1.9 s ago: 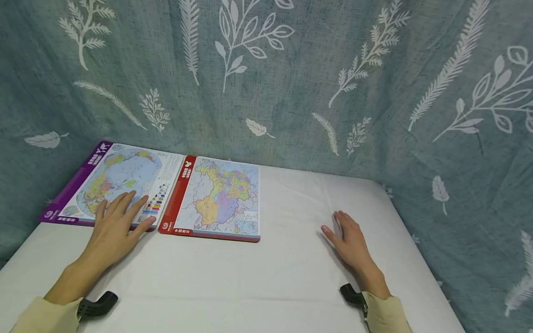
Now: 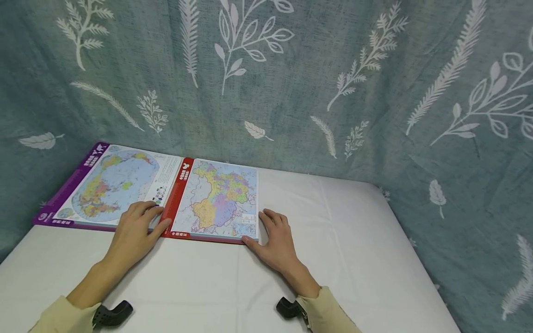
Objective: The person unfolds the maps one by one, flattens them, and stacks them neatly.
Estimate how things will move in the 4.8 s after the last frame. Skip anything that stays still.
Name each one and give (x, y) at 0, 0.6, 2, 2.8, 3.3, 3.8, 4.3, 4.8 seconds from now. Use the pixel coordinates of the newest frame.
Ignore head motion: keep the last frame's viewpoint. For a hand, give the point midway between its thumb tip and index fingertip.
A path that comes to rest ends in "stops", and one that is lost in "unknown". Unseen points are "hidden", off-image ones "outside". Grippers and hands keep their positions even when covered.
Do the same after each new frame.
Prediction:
red-edged folding China map: (213, 200) (214, 200) (221, 195) (226, 196) (229, 195) (233, 196) (240, 198) (244, 198)
right hand: (258, 223) (258, 223) (272, 219) (285, 219) (291, 219) (298, 221) (308, 223) (315, 222)

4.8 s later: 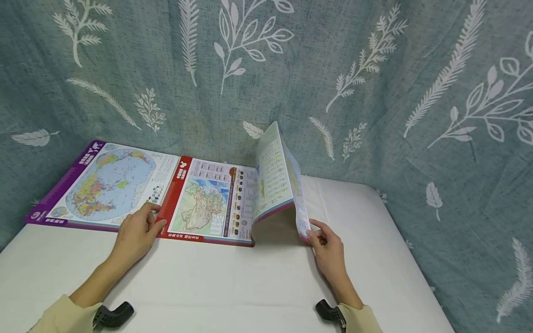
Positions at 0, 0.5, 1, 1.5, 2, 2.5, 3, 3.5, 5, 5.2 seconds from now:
red-edged folding China map: (242, 198) (246, 198) (251, 198) (255, 198) (260, 198) (264, 199) (269, 198) (275, 201) (283, 208) (284, 209)
right hand: (313, 223) (322, 225) (329, 226) (337, 229) (349, 230) (355, 231) (365, 234) (378, 237) (404, 247) (405, 248)

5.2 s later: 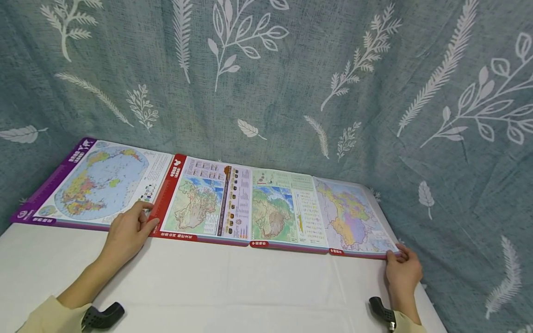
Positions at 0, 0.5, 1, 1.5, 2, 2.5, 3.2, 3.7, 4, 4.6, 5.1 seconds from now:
left hand: (166, 212) (165, 211) (162, 210) (161, 210) (156, 209) (146, 207) (116, 202) (85, 196) (61, 193) (52, 201) (52, 201)
right hand: (398, 246) (397, 244) (370, 231) (347, 224) (322, 218) (296, 214) (243, 211) (207, 213) (190, 214) (159, 224) (152, 225)

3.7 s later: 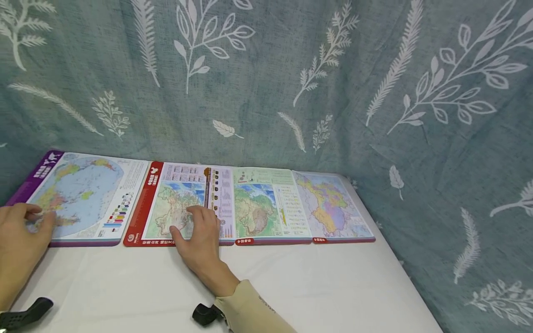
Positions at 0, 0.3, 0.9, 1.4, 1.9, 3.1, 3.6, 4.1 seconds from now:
purple-edged folding world map: (69, 198) (69, 198) (69, 199) (68, 200) (72, 199) (112, 201) (120, 200) (136, 201)
left hand: (55, 211) (28, 211) (18, 220) (18, 220) (21, 219) (63, 219) (76, 219) (94, 221)
right hand: (189, 216) (172, 219) (140, 232) (133, 234) (135, 232) (170, 224) (180, 223) (193, 223)

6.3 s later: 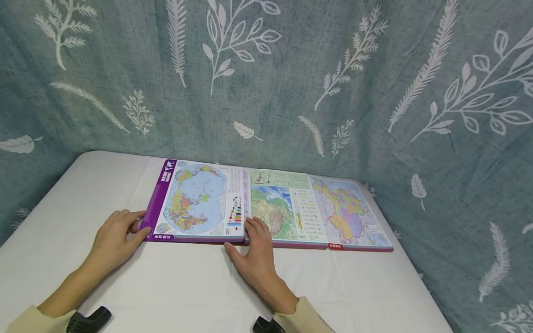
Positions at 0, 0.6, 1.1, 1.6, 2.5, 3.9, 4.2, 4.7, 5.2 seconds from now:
purple-edged folding world map: (197, 200) (204, 201) (204, 201) (205, 200) (208, 197) (219, 194) (226, 195) (233, 196) (240, 197)
left hand: (158, 220) (165, 218) (165, 219) stops
right hand: (243, 230) (250, 231) (250, 231) (252, 228) (257, 229) (277, 227) (285, 226) (296, 227) (309, 227)

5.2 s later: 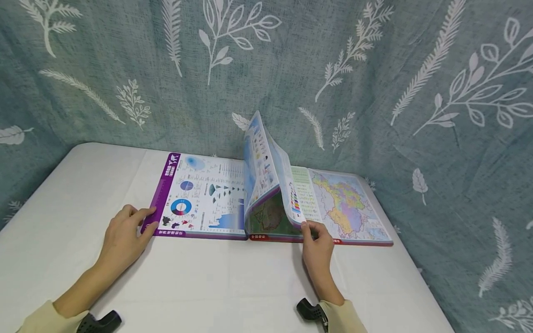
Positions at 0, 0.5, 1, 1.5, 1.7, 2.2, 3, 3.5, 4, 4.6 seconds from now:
purple-edged folding world map: (238, 191) (243, 192) (250, 192) (254, 192) (258, 192) (263, 193) (269, 193) (273, 193) (276, 195) (280, 198)
right hand: (309, 222) (317, 222) (330, 224) (342, 225) (347, 225) (359, 226) (374, 228) (382, 229) (386, 230) (394, 233)

